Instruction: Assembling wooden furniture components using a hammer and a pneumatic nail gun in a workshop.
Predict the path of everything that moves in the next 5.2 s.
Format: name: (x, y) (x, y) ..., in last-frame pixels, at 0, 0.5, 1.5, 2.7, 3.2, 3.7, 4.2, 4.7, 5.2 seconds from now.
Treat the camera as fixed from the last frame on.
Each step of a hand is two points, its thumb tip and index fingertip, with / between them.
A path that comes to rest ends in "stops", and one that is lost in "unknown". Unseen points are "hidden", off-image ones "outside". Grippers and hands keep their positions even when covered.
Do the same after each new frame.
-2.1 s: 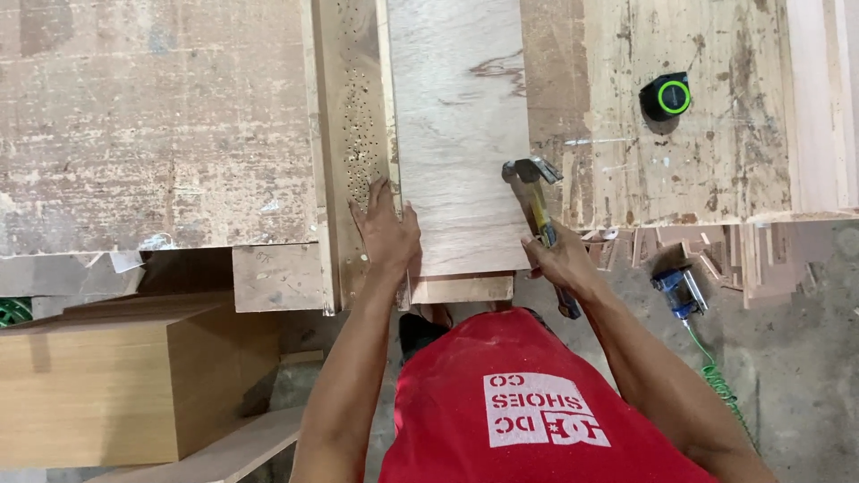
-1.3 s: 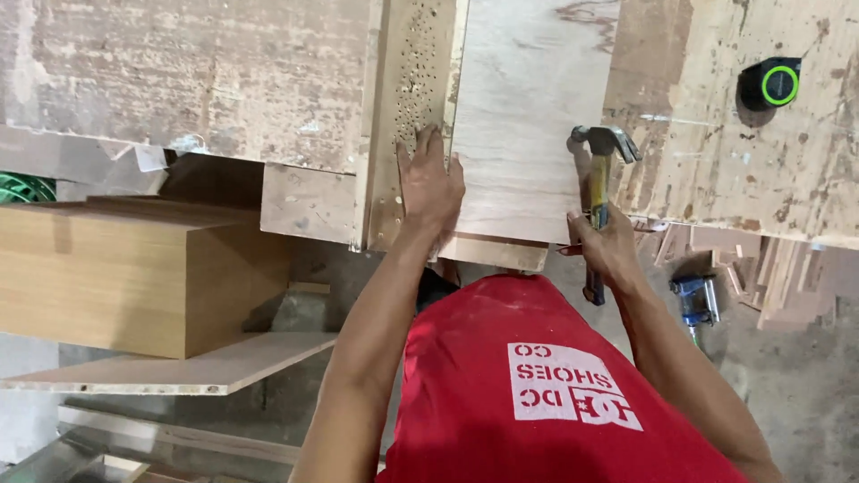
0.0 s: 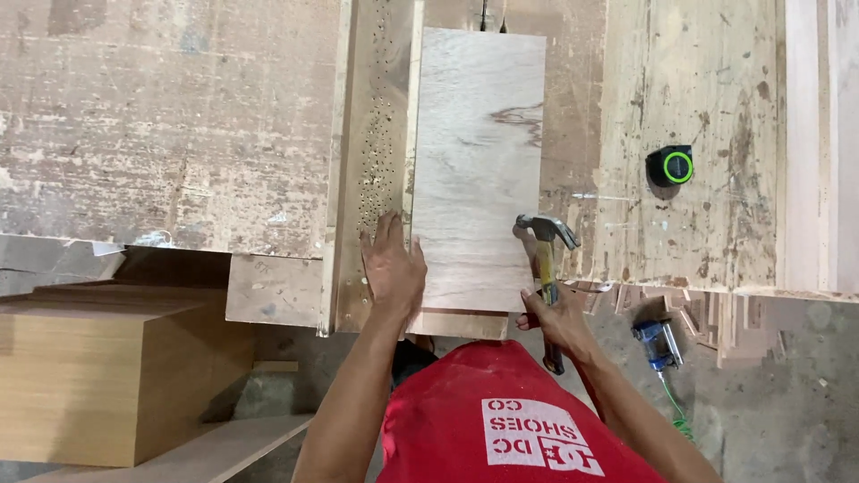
claw hammer with yellow and dark handle: (546, 284) (547, 276) (408, 190) outside (410, 5) (525, 46) (623, 138) stops
left hand: (417, 240)/(402, 220) (414, 240)/(400, 221) (427, 260)/(381, 248) (436, 187)/(404, 151) (437, 187)/(405, 149) (436, 190)/(407, 154) (445, 196)/(431, 168) (446, 231)/(427, 202) (446, 228)/(427, 198)
right hand: (519, 288)/(527, 298) (526, 279)/(535, 279) (434, 222)/(414, 186) (435, 32)/outside (425, 44)/(413, 8) (512, 73)/(519, 37) (523, 172)/(543, 158) (531, 214)/(542, 195) (558, 300)/(553, 291)

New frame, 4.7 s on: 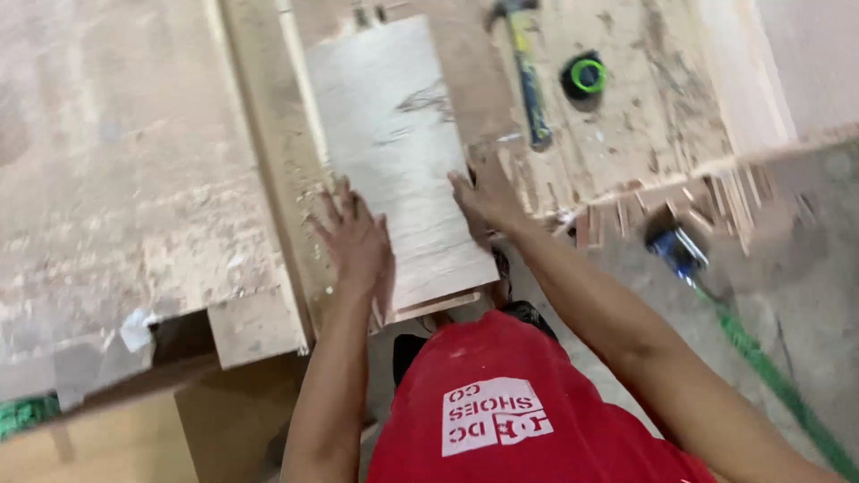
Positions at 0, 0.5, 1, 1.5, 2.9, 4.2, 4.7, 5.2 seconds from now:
pale plywood board: (400, 164) (400, 164) (400, 164) (406, 176) (384, 86) outside outside outside
left hand: (382, 218)/(356, 198) (381, 216)/(355, 194) (378, 218)/(355, 199) (400, 312)/(378, 268) (372, 221)/(359, 188) (339, 113)/(325, 82) (326, 73)/(313, 42) (323, 36)/outside
right hand: (451, 173)/(459, 151) (526, 244)/(523, 236) (519, 233)/(513, 234) (488, 284)/(478, 243) (463, 191)/(453, 161) (435, 81)/(420, 56) (414, 40)/(403, 21) (408, 6)/outside

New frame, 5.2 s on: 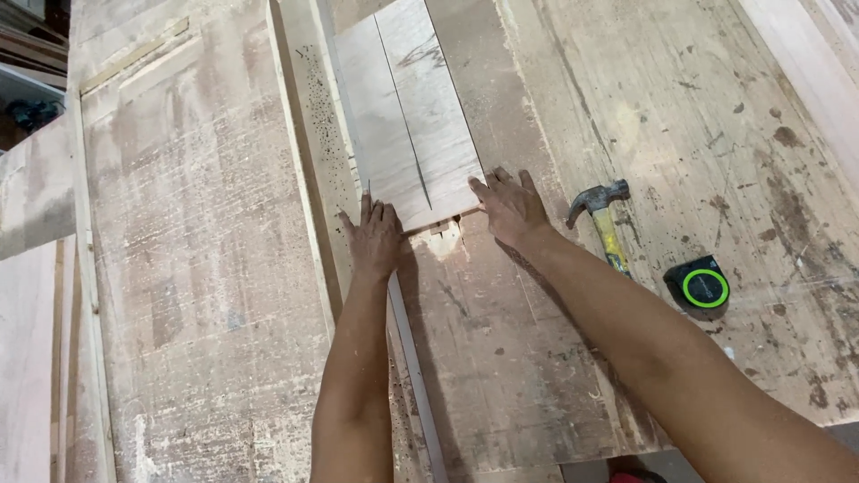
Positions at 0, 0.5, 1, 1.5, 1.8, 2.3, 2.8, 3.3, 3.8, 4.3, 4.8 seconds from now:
pale plywood board: (407, 118) (402, 104) (366, 84) (362, 47) (360, 48) (267, 118) (206, 298) (704, 303) (845, 339) (809, 374) (809, 374)
narrow pale plywood piece: hidden hidden (451, 80) (457, 70) (458, 77) (464, 86) (497, 89) (856, 235) outside outside outside
left hand: (408, 236)/(389, 206) (395, 219)/(385, 190) (382, 178)/(377, 164) (384, 104)/(359, 101) (399, 84)/(357, 73) (224, 154)/(226, 173) (277, 475)/outside (649, 420)/(636, 386) (829, 411)/(801, 386) outside outside
right hand: (488, 209)/(472, 186) (486, 188)/(469, 166) (521, 151)/(508, 131) (505, 137)/(520, 103) (491, 151)/(509, 103) (483, 154)/(508, 103) (515, 140)/(541, 106) outside outside outside/(672, 479) (639, 438)/(630, 429)

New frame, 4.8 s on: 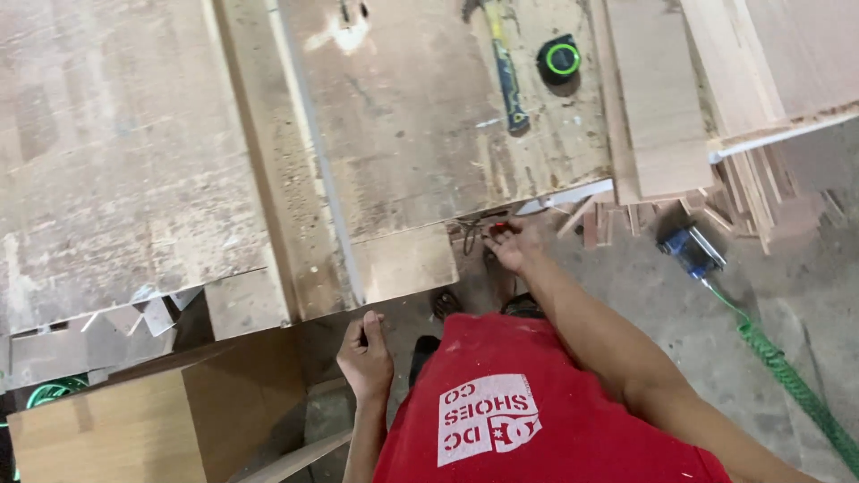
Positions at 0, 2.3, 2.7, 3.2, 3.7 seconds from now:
claw hammer with yellow and dark handle: (503, 56) (613, 131) (559, 151) (293, 271) (257, 284)
long wooden T-shaped saw fence: (285, 148) (261, 85) (242, 95) (176, 177) (153, 208)
left hand: (368, 316)/(383, 320) (340, 295)/(330, 271) (305, 320)/(262, 280) (238, 419)/(210, 418) (198, 475)/(183, 463)
right hand: (511, 225)/(505, 220) (599, 135)/(616, 153) (540, 173)/(553, 159) (316, 261)/(342, 270) (285, 272)/(313, 279)

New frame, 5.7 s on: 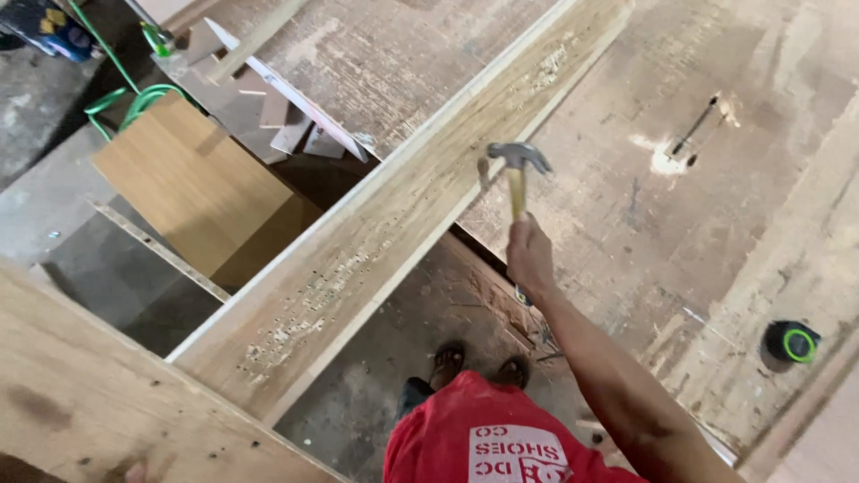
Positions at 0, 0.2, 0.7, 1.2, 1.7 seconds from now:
claw hammer with yellow and dark handle: (519, 215) (521, 219) (596, 321) (638, 342) (636, 349)
long wooden T-shaped saw fence: hidden (412, 214) (458, 144) (541, 139) (541, 126)
right hand: (522, 220)/(509, 237) (521, 225)/(508, 239) (589, 327)/(607, 333) (634, 350)/(652, 358) (511, 348)/(524, 350)

